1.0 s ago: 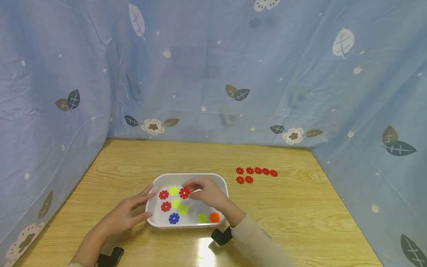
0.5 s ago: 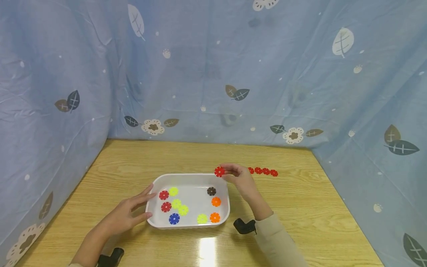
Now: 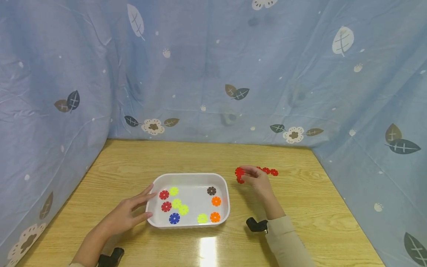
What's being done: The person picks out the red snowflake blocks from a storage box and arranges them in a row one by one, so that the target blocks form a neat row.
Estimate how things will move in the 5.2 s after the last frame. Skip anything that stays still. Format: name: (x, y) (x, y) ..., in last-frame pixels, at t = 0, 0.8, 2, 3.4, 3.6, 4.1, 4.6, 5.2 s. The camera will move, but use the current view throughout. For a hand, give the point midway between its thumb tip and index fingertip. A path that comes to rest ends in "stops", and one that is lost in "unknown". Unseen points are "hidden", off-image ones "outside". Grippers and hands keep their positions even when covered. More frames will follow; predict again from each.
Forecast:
red snowflake block: (240, 173) (258, 177) stops
right hand: (243, 172) (263, 177) (259, 176) (180, 189) (173, 190) (163, 197) (165, 207) (165, 210)

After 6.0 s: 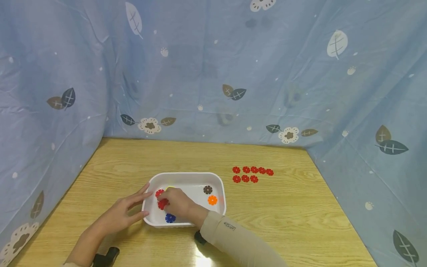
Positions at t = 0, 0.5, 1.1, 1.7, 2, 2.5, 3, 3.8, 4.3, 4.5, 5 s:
red snowflake block: (163, 204) (166, 202) (189, 191) (227, 180) (238, 177) (257, 177) (263, 179) stops
right hand: (160, 207) (165, 203) (190, 191) (228, 181) (242, 177) (261, 177) (268, 179) (266, 171) (240, 173) (229, 175) (192, 179)

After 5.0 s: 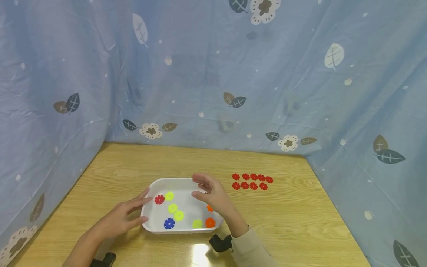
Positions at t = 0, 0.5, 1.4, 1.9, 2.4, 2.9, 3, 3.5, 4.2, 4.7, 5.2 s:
red snowflake block: (159, 200) (159, 200) (159, 200) (159, 199) (159, 201) (158, 202) (158, 201) (157, 203) (167, 196) (190, 182) (215, 179)
right hand: (193, 185) (167, 187) (157, 195) (160, 198) (159, 201) (157, 205) (157, 205) (156, 206) (165, 197) (190, 182) (217, 180)

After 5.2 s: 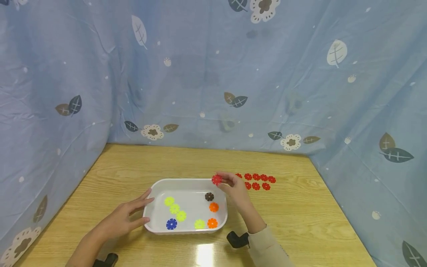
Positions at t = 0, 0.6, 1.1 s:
red snowflake block: (217, 179) (251, 180) (273, 184)
right hand: (218, 180) (253, 181) (276, 184)

